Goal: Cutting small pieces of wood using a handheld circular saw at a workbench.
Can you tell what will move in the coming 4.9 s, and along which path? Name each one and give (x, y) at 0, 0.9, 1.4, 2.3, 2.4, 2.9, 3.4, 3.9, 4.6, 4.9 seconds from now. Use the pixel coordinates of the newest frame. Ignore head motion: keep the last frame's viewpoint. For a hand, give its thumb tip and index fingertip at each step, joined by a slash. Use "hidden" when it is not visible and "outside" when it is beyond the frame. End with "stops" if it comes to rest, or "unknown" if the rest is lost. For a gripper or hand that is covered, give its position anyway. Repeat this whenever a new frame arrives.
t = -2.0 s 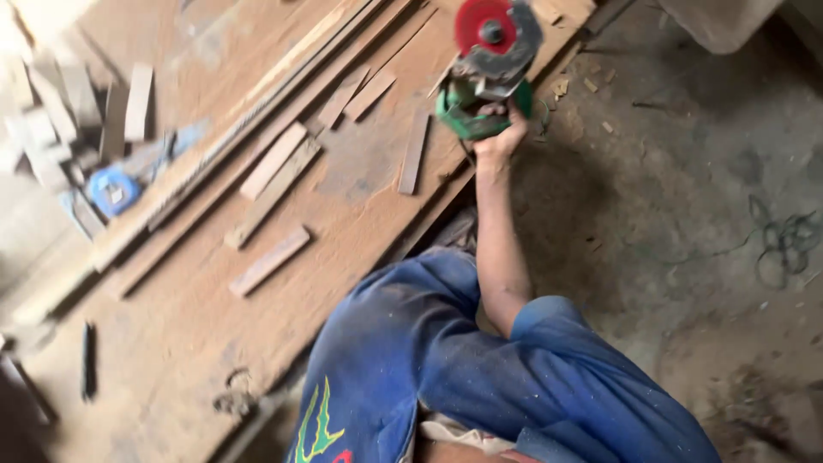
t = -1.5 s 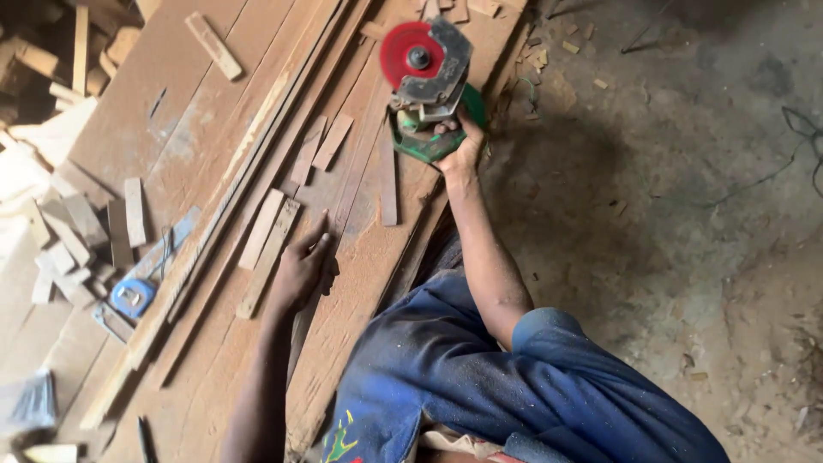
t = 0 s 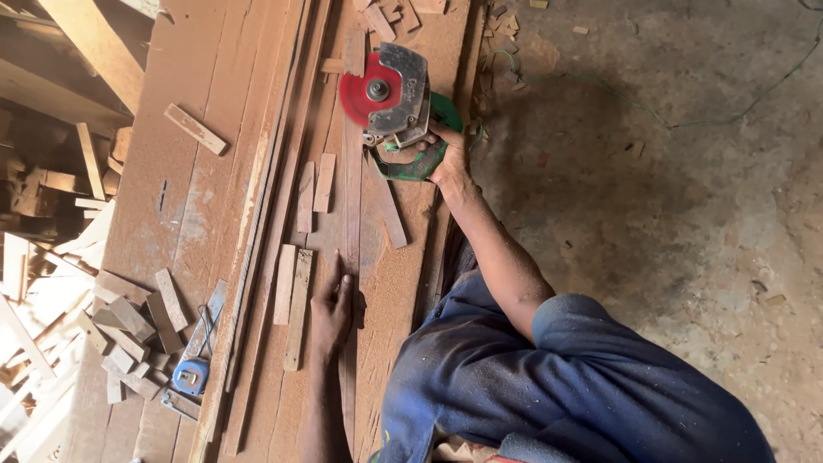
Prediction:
green circular saw with red blade: (399, 112) (409, 102) (408, 77) (359, 168) (360, 163) (372, 95) (427, 66) (413, 83) (403, 89) (402, 91)
long thin brown wood strip: (350, 244) (352, 243) (258, 291) (254, 337) (257, 340) (230, 340) (283, 296) (324, 263) (345, 207) (350, 203)
left hand: (349, 280)/(336, 253) (343, 307)/(334, 281) (252, 321)/(261, 312) (252, 341)/(258, 329) (256, 340)/(260, 325) (227, 368)/(241, 359) (195, 448)/(214, 448) (326, 295)/(317, 281) (344, 238)/(324, 221) (348, 235)/(328, 219)
right hand: (432, 121)/(434, 125) (442, 110)/(444, 116) (456, 70)/(451, 68) (378, 151)/(362, 127) (376, 145)/(367, 125) (409, 82)/(402, 79) (467, 78)/(460, 77) (451, 95)/(442, 87) (436, 102)/(434, 105) (435, 105)/(434, 108)

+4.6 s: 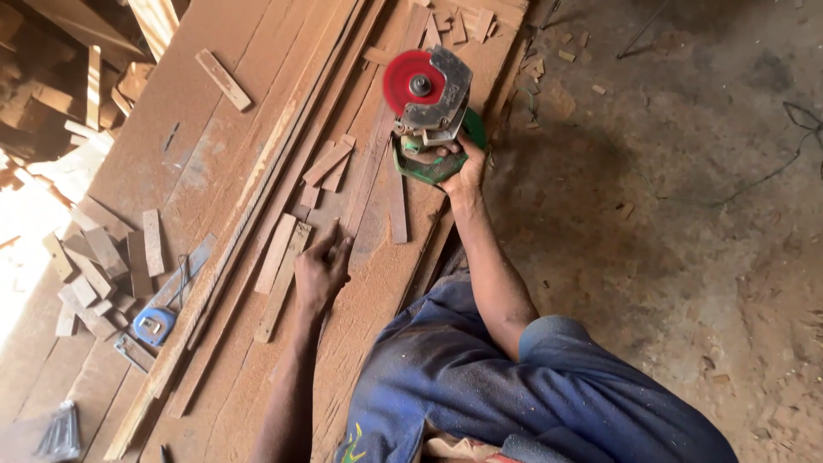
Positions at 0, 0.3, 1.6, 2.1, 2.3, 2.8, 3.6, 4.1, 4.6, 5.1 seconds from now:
green circular saw with red blade: (432, 113) (431, 115) (431, 117) (426, 113) (431, 108) (450, 95) (361, 183) (358, 173) (390, 111) (459, 100)
long thin brown wood strip: (356, 212) (361, 209) (360, 238) (356, 250) (350, 256) (279, 285) (241, 315) (250, 315) (200, 333) (172, 357)
left hand: (350, 242)/(333, 222) (353, 240)/(336, 220) (349, 282)/(334, 262) (347, 298)/(332, 277) (341, 303)/(325, 283) (264, 323)/(265, 316) (240, 328)/(238, 319) (247, 328)/(244, 313) (206, 357)/(209, 345) (193, 398)/(207, 397)
right hand: (461, 131)/(458, 134) (459, 134)/(458, 136) (461, 136)/(463, 142) (458, 131)/(459, 138) (461, 128)/(462, 134) (488, 107)/(481, 101) (377, 169)/(361, 142) (372, 156)/(365, 133) (425, 99)/(418, 97) (495, 112)/(486, 111)

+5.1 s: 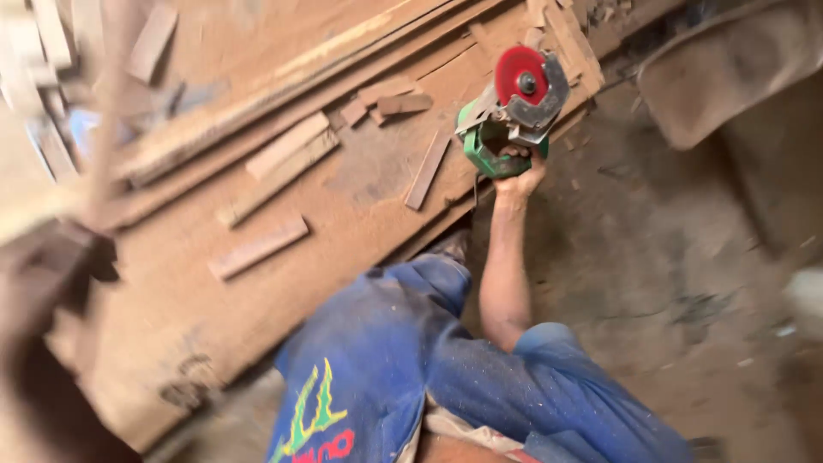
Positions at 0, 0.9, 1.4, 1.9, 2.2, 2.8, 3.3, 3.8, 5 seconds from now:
green circular saw with red blade: (517, 109) (496, 111) (499, 103) (496, 105) (496, 102) (500, 104) (521, 107) (528, 127) (424, 141)
long thin brown wood strip: (100, 180) (407, 137) (404, 137) (396, 148) (388, 155) (379, 167) (338, 171) (238, 150) (220, 188)
left hand: (105, 240)/(119, 247) (391, 152)/(386, 132) (386, 157)/(380, 131) (375, 171)/(369, 145) (369, 178)/(362, 152) (358, 197)/(351, 170) (304, 201)/(303, 180) (193, 203)/(203, 189) (227, 186)/(224, 185)
right hand: (538, 141)/(533, 135) (509, 142)/(505, 141) (510, 137)/(507, 141) (508, 138)/(507, 141) (508, 137)/(507, 141) (512, 138)/(510, 143) (531, 140)/(530, 143) (541, 160)/(539, 155) (452, 135)/(455, 110)

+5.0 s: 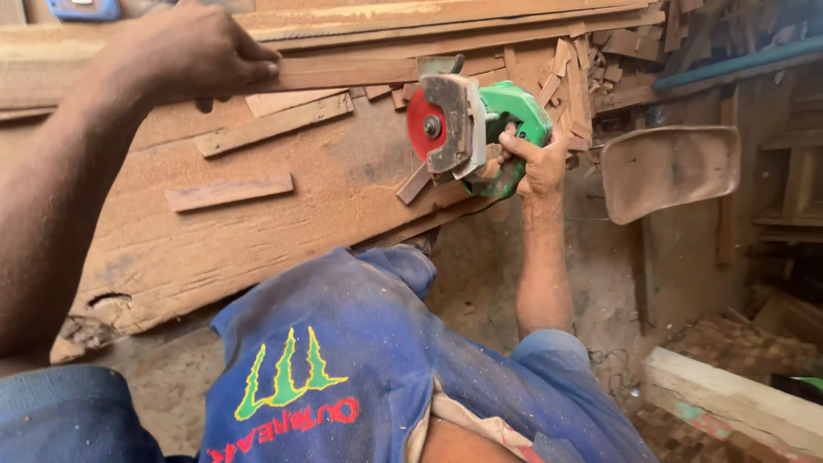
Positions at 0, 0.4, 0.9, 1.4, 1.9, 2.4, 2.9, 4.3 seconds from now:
green circular saw with red blade: (473, 131) (470, 124) (466, 120) (476, 114) (513, 131) (527, 158) (532, 140) (517, 137)
long thin brown wood strip: (264, 76) (263, 85) (262, 98) (229, 124) (232, 84) (224, 88) (410, 132) (444, 119)
left hand: (278, 77)/(264, 76) (285, 91)/(274, 81) (281, 101)/(275, 92) (274, 128)/(271, 115) (237, 100)/(236, 65) (187, 122)/(184, 115) (387, 142)/(394, 116) (435, 129)/(447, 98)
right hand: (503, 137)/(514, 116) (503, 130)/(515, 106) (498, 124)/(508, 108) (511, 118)/(521, 101) (532, 165)/(530, 153) (521, 192)/(523, 186) (529, 175)/(528, 172) (511, 171)/(512, 172)

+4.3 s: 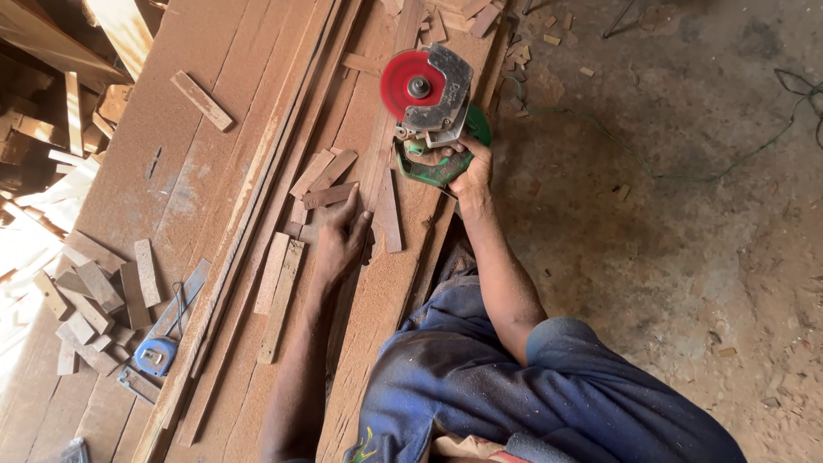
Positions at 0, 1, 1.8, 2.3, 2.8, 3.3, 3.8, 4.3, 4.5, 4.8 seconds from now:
green circular saw with red blade: (432, 113) (430, 112) (426, 114) (429, 107) (455, 97) (430, 83) (345, 190) (352, 191) (351, 188) (346, 184)
long thin brown wood strip: (368, 199) (364, 215) (364, 238) (363, 244) (316, 275) (235, 325) (237, 319) (249, 337) (253, 336) (276, 374)
left hand: (369, 215)/(354, 186) (364, 244)/(349, 215) (367, 266)/(348, 238) (364, 279)/(346, 250) (301, 328)/(305, 302) (234, 322)/(239, 305) (232, 320)/(235, 309) (244, 318)/(250, 307) (249, 316)/(254, 304) (302, 345)/(312, 339)
right hand: (461, 134)/(465, 132) (459, 134)/(462, 136) (457, 133)/(461, 135) (458, 126)/(460, 128) (482, 118)/(484, 123) (473, 89)/(464, 84) (367, 176)/(349, 151) (363, 169)/(350, 143) (361, 170)/(348, 143) (358, 162)/(350, 140)

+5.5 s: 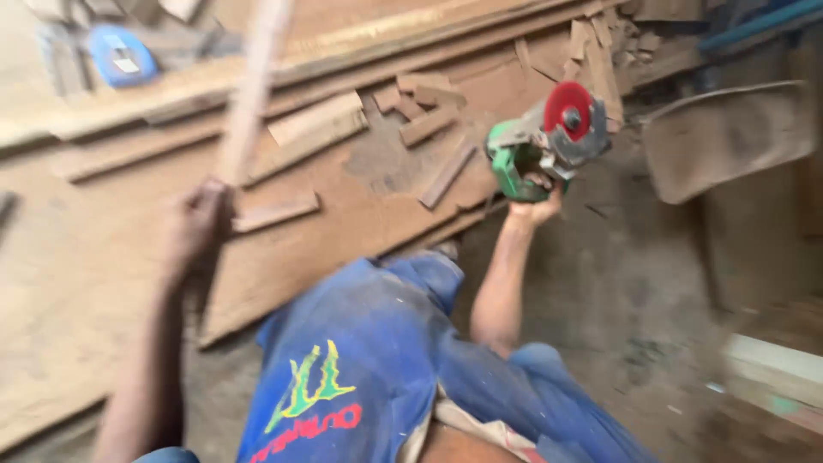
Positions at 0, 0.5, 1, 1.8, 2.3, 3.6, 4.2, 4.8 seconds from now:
green circular saw with red blade: (548, 141) (563, 120) (556, 125) (550, 120) (548, 118) (565, 136) (536, 111) (487, 124)
long thin brown wood strip: (231, 167) (403, 162) (486, 123) (465, 124) (456, 132) (325, 122) (274, 65) (282, 120)
left hand: (221, 182)/(233, 193) (383, 177)/(391, 157) (475, 131)/(484, 110) (446, 138)/(454, 110) (434, 148)/(443, 120) (268, 138)/(291, 135) (280, 71)/(276, 71) (300, 97)/(296, 105)
right hand: (562, 175)/(558, 168) (563, 163)/(562, 156) (553, 161)/(550, 160) (549, 156)/(548, 159) (549, 154)/(546, 156) (561, 171)/(560, 170) (566, 145)/(566, 133) (523, 133)/(530, 99)

